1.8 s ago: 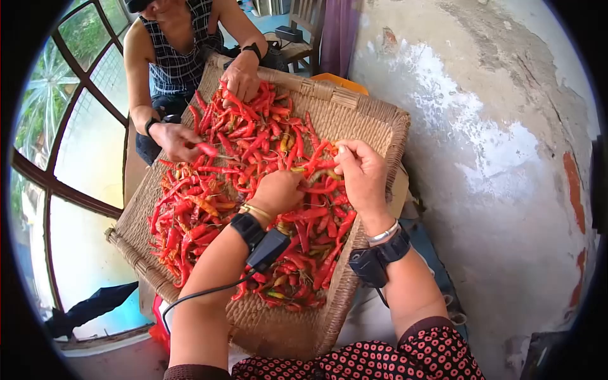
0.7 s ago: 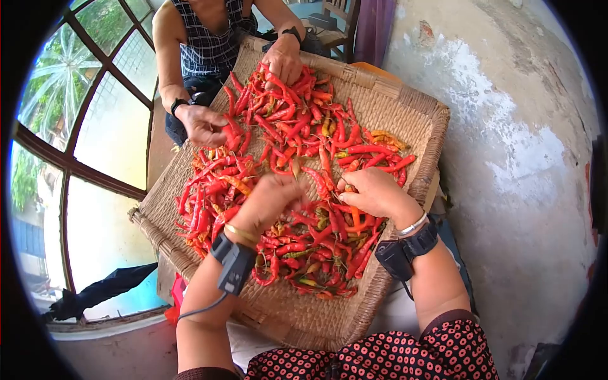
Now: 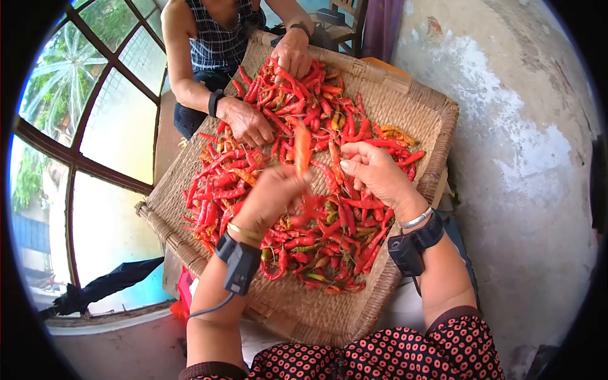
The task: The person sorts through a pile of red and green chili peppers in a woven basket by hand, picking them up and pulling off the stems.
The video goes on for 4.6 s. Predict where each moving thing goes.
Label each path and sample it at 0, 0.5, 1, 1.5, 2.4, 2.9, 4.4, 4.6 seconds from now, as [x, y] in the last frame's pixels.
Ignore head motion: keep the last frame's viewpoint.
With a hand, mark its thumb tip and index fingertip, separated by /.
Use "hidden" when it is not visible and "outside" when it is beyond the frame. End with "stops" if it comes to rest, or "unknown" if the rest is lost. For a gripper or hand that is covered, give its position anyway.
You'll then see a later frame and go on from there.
orange chili pepper: [302, 147] [265, 152] [265, 152] [265, 152] [265, 152] hidden hidden hidden
red chili pepper: hidden [328, 182] [290, 131] hidden hidden hidden hidden hidden
left hand: [308, 172]/[313, 180] [345, 210]/[350, 205] [298, 147]/[303, 146] [342, 203]/[345, 196] [345, 142]/[339, 141] [356, 155]/[356, 146] [338, 232]/[339, 226] [343, 223]/[345, 218]
right hand: [340, 166]/[340, 157] [328, 184]/[319, 167] [368, 139]/[364, 129] [372, 136]/[365, 131] [393, 125]/[385, 122] [389, 126]/[381, 123] [375, 136]/[366, 134] [377, 135]/[368, 132]

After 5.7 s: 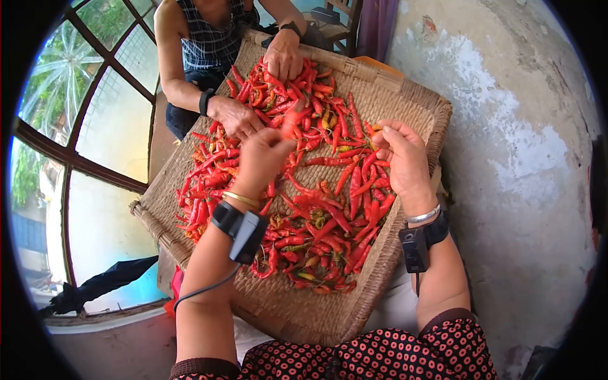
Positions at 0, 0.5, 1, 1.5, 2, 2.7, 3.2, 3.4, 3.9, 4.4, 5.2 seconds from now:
long orange-red chili pepper: [293, 119] [273, 129] [273, 129] [273, 129] hidden hidden hidden hidden hidden hidden hidden
slender orange chili pepper: hidden hidden [257, 201] [257, 201] [257, 201] [257, 201] [273, 173] [258, 179] [241, 136] stops
short orange-red chili pepper: hidden hidden hidden hidden hidden hidden [261, 191] [253, 200] [252, 204] [258, 193] [245, 164]
left hand: [292, 145]/[285, 145] [278, 176]/[277, 174] [280, 222]/[275, 218] [237, 187]/[240, 175] [268, 205]/[267, 193] [270, 224]/[266, 219] [263, 215]/[258, 208] [271, 206]/[260, 187] [272, 206]/[276, 212] [267, 208]/[264, 208] [272, 227]/[269, 215]
right hand: [387, 129]/[379, 125] [315, 176]/[310, 173] [318, 194]/[316, 193] [289, 188]/[290, 179] [279, 199]/[275, 182] [283, 213]/[281, 206] [294, 175]/[296, 181] [287, 184]/[287, 190] [293, 146]/[292, 135] [290, 194]/[293, 198] [315, 196]/[320, 188]

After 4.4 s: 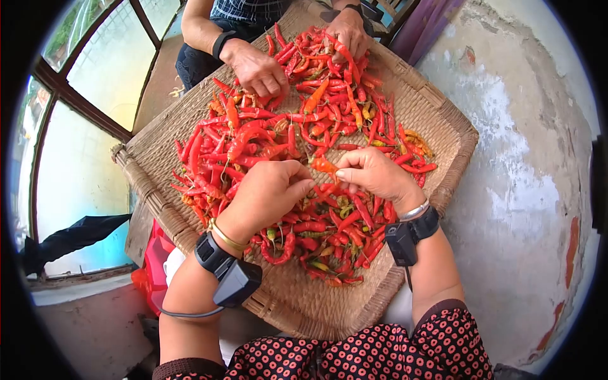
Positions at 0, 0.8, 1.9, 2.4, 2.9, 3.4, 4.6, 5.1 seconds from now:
short orange-red chili pepper: [324, 165] [318, 128] [318, 128] [318, 128] [318, 128] [318, 128] hidden hidden
red chili pepper: hidden hidden hidden hidden [345, 171] [304, 148] hidden hidden
left hand: [314, 186]/[306, 185] [303, 207]/[302, 194] [289, 207]/[282, 193] [285, 204]/[282, 202] [318, 188]/[314, 191] [304, 154]/[305, 156] [283, 198]/[283, 194] [300, 199]/[298, 195]
right hand: [337, 175]/[336, 179] [346, 182]/[352, 175] [355, 132]/[357, 120] [331, 181]/[334, 174] [353, 155]/[352, 149] [322, 169]/[315, 160] [357, 208]/[365, 198] [375, 137]/[370, 141]

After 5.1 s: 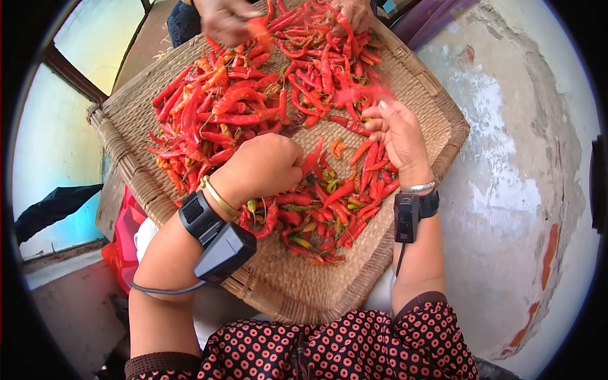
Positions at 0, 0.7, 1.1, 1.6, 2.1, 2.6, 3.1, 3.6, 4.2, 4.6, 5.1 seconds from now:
large red chili pepper: hidden [335, 76] [340, 61] [340, 61] [340, 61] [340, 61] [340, 61] hidden hidden hidden hidden
red chili pepper: hidden hidden hidden [342, 162] [342, 162] [325, 176] [338, 158] [304, 69] [304, 69] [304, 69] hidden
red chili pepper: hidden hidden hidden hidden hidden hidden [353, 115] [353, 115] [337, 118] [352, 90] hidden
left hand: [288, 168]/[286, 164] [290, 173]/[280, 170] [304, 250]/[304, 242] [321, 199]/[333, 169] [306, 196]/[313, 169] [331, 185]/[338, 164] [335, 176]/[328, 186] [349, 168]/[350, 164] [331, 139]/[327, 130] [308, 180]/[294, 170] [314, 178]/[303, 167]
right hand: [374, 112]/[368, 115] [369, 107]/[364, 89] [330, 245]/[332, 239] [369, 159]/[370, 139] [394, 146]/[390, 135] [372, 153]/[373, 150] [356, 133]/[360, 149] [377, 133]/[374, 153] [350, 143]/[347, 135] [362, 117]/[355, 103] [326, 164]/[319, 147]

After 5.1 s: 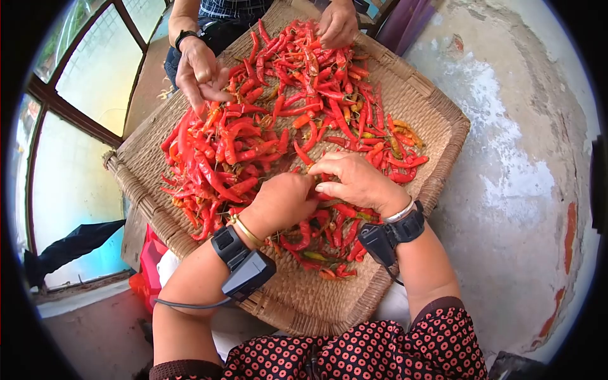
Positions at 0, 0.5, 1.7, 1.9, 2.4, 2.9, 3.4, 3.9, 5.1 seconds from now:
left hand: [314, 200]/[304, 191] [272, 150]/[263, 139] [311, 182]/[302, 136] [304, 176]/[302, 150] [286, 188]/[278, 172] [281, 177]/[298, 166] [292, 135]/[293, 103] [298, 182]/[297, 174] [282, 160]/[284, 154]
right hand: [321, 187]/[313, 172] [353, 127]/[351, 114] [317, 188]/[305, 173] [327, 175]/[315, 167] [319, 166]/[312, 155] [322, 184]/[320, 175] [334, 205]/[328, 211] [318, 182]/[314, 161] [320, 148]/[320, 149]

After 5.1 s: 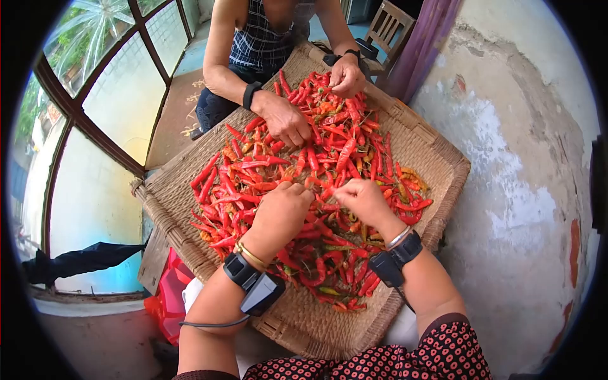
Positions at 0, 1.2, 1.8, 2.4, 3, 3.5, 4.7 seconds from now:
left hand: [303, 207]/[305, 202] [311, 233]/[307, 225] [310, 232]/[308, 229] [314, 235]/[308, 228] [308, 235]/[306, 231] [326, 217]/[324, 211] [314, 245]/[316, 230]
right hand: [335, 196]/[336, 197] [374, 180]/[378, 168] [369, 176]/[374, 164] [386, 153]/[382, 150] [371, 175]/[373, 171] [363, 175]/[358, 168] [355, 207]/[354, 190]

